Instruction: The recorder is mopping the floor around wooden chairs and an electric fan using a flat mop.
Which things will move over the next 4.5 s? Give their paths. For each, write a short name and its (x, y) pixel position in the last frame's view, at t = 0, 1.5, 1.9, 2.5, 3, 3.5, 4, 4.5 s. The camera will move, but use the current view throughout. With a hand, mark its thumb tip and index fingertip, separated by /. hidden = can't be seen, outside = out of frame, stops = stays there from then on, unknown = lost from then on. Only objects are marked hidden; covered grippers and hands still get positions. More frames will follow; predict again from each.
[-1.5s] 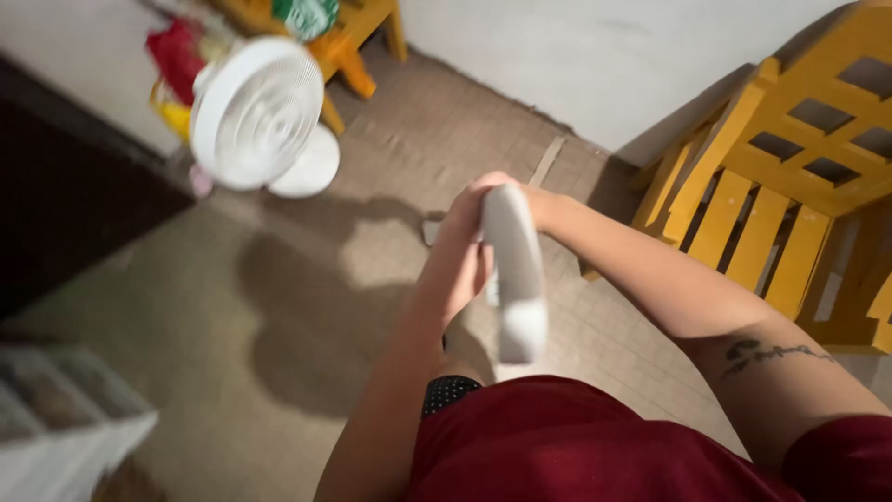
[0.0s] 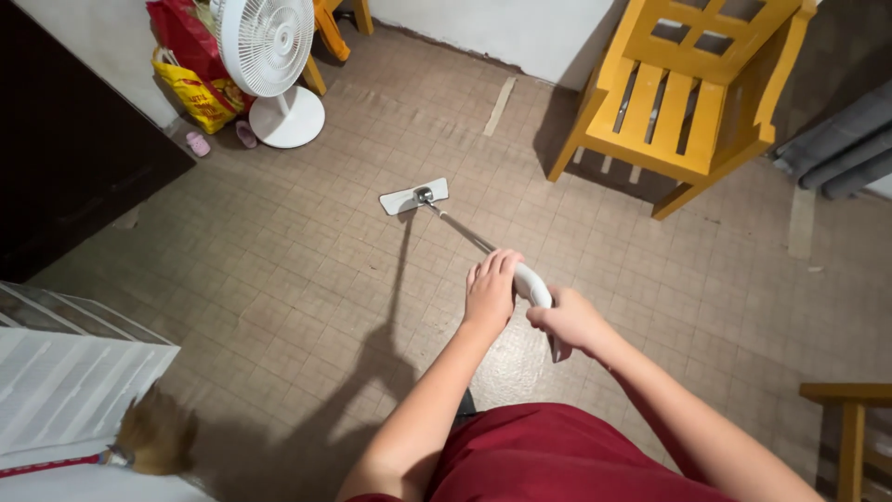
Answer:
white flat mop with metal pole: (477, 241) (473, 201) (425, 120) (544, 311) (500, 252) (477, 247) (476, 205) (469, 187)
left hand: (511, 280)/(518, 258) (472, 228)/(467, 206) (449, 234)/(442, 214) (555, 354)/(559, 327) (526, 339)/(530, 299) (503, 332)/(498, 295) (479, 303)/(471, 278) (485, 303)/(478, 276)
right hand: (533, 313)/(532, 309) (554, 283)/(558, 249) (476, 171)/(477, 145) (672, 458)/(687, 413) (555, 330)/(564, 297) (522, 346)/(521, 312) (522, 290)/(526, 257) (510, 256)/(512, 230)

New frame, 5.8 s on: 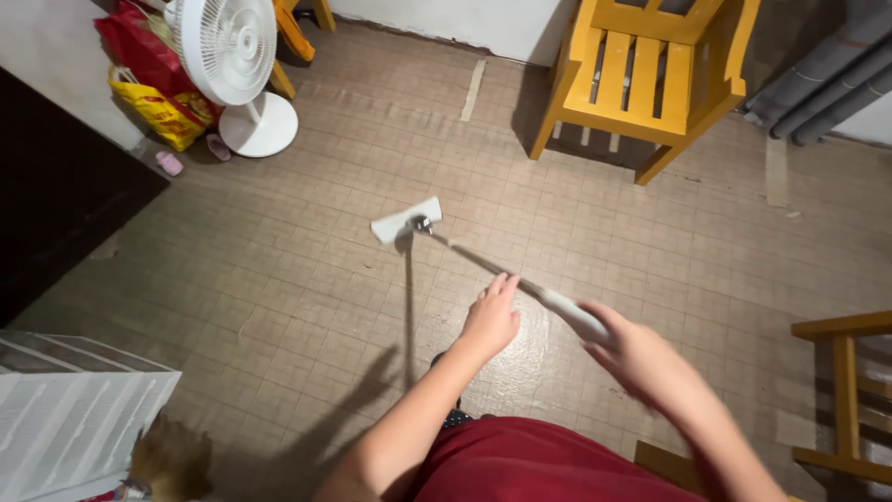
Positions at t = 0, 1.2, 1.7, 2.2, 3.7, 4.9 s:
white flat mop with metal pole: (491, 266) (454, 243) (381, 184) (393, 200) (487, 167) (546, 257)
left hand: (516, 314)/(512, 276) (508, 298)/(496, 255) (440, 283)/(415, 251) (452, 263)/(431, 240) (489, 268)/(491, 269) (533, 283)/(528, 273)
right hand: (576, 342)/(580, 304) (554, 304)/(551, 267) (445, 228)/(442, 203) (460, 258)/(449, 224) (518, 220)/(522, 217) (613, 341)/(614, 331)

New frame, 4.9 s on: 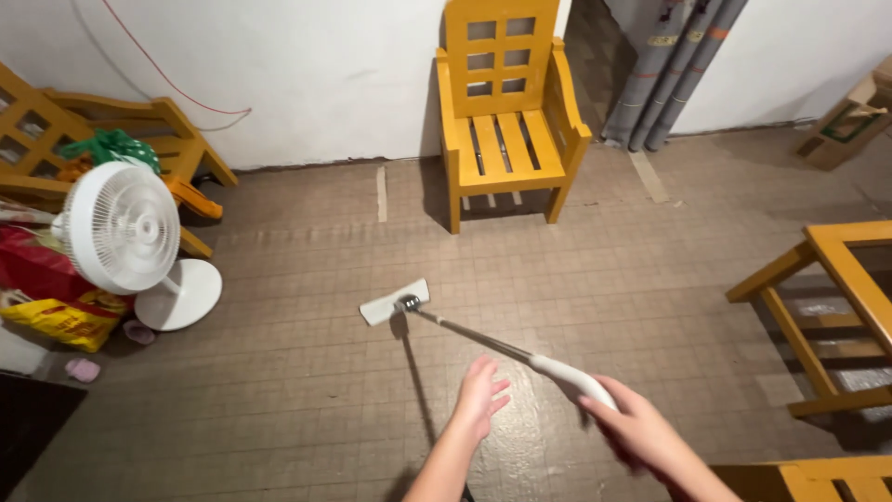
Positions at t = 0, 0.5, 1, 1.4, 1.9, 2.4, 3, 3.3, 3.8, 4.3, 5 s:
white flat mop with metal pole: (491, 342) (451, 329) (487, 359) (478, 364) (462, 351) (457, 336) (350, 245) (347, 244) (299, 183) (268, 156) (240, 231)
left hand: (494, 365)/(487, 356) (476, 364)/(480, 355) (498, 367)/(482, 363) (504, 389)/(510, 387) (503, 372)/(503, 375) (511, 372)/(506, 367) (375, 332)/(381, 334) (371, 302)/(381, 305) (319, 272)/(328, 278) (299, 287)/(310, 293) (293, 276)/(306, 280)
right hand: (580, 397)/(579, 385) (495, 372)/(496, 349) (566, 419)/(558, 396) (558, 443)/(558, 405) (549, 415)/(548, 383) (541, 389)/(539, 377) (396, 284)/(402, 285) (402, 274)/(407, 282) (340, 203)/(347, 210) (306, 168)/(309, 171) (286, 250)/(292, 255)

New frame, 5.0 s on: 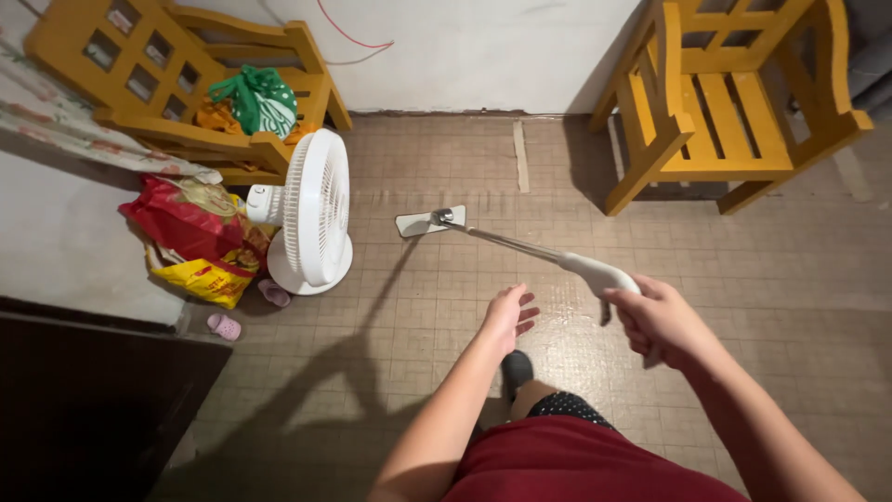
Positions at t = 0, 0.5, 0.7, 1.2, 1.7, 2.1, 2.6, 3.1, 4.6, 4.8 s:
white flat mop with metal pole: (523, 247) (498, 238) (523, 269) (483, 233) (539, 275) (493, 260) (523, 296) (538, 309) (438, 151) (446, 136)
left hand: (522, 287)/(523, 287) (527, 286)/(502, 273) (569, 304)/(563, 265) (523, 280)/(512, 247) (585, 313)/(603, 298) (535, 293)/(539, 281) (566, 327)/(575, 311) (594, 349)/(595, 328) (497, 278)/(481, 254) (499, 281)/(482, 261)
right hand: (610, 293)/(605, 295) (563, 284)/(556, 272) (629, 329)/(628, 329) (546, 279)/(542, 279) (637, 354)/(642, 329) (567, 321)/(565, 308) (609, 383)/(599, 381) (646, 420)/(656, 405) (484, 179)/(480, 158) (498, 167)/(497, 143)

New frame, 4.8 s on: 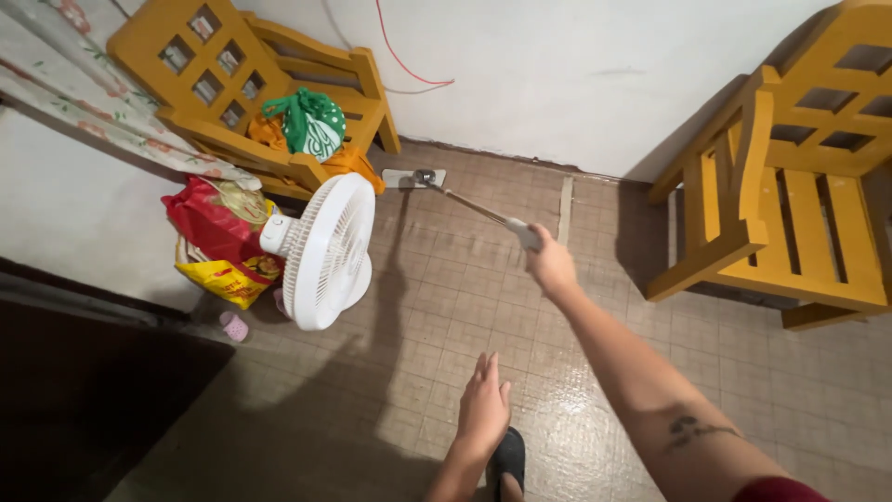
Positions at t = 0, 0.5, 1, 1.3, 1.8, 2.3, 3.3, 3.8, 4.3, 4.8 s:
white flat mop with metal pole: (479, 209) (573, 277) (503, 206) (554, 251) (533, 232) (536, 266) (595, 268) (622, 319) (591, 253) (604, 312)
left hand: (507, 382)/(492, 353) (554, 366)/(543, 338) (523, 370)/(512, 345) (557, 345)/(546, 320) (530, 353)/(521, 331) (526, 362)/(516, 339) (530, 397)/(524, 371) (580, 419)/(577, 391) (562, 404)/(557, 379) (588, 388)/(585, 359)
right hand: (529, 252)/(533, 226) (663, 360)/(661, 325) (532, 248)/(541, 229) (624, 306)/(629, 277) (571, 301)/(581, 273) (581, 348)/(590, 315) (670, 359)/(682, 310) (665, 412)/(674, 365) (616, 328)/(629, 294) (650, 424)/(657, 375)

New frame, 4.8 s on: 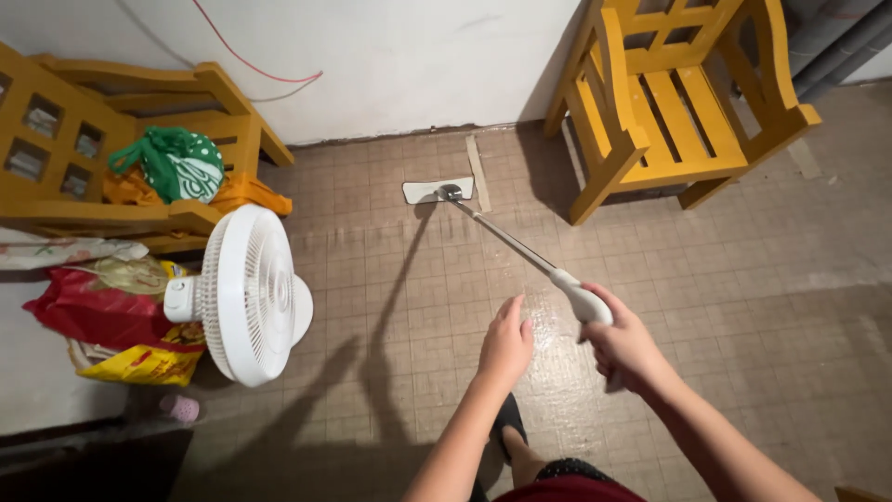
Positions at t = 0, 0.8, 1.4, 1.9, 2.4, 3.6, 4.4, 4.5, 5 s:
white flat mop with metal pole: (520, 247) (501, 259) (457, 218) (576, 370) (501, 348) outside (663, 467) (681, 485) (689, 469)
left hand: (529, 320)/(519, 295) (497, 329)/(486, 308) (474, 366)/(461, 343) (542, 393)/(531, 360) (533, 392)/(533, 361) outside outside outside outside
right hand: (586, 332)/(581, 287) (565, 346)/(557, 300) (501, 269)/(496, 228) (725, 478)/(697, 415) (573, 440)/(581, 393) outside outside outside outside

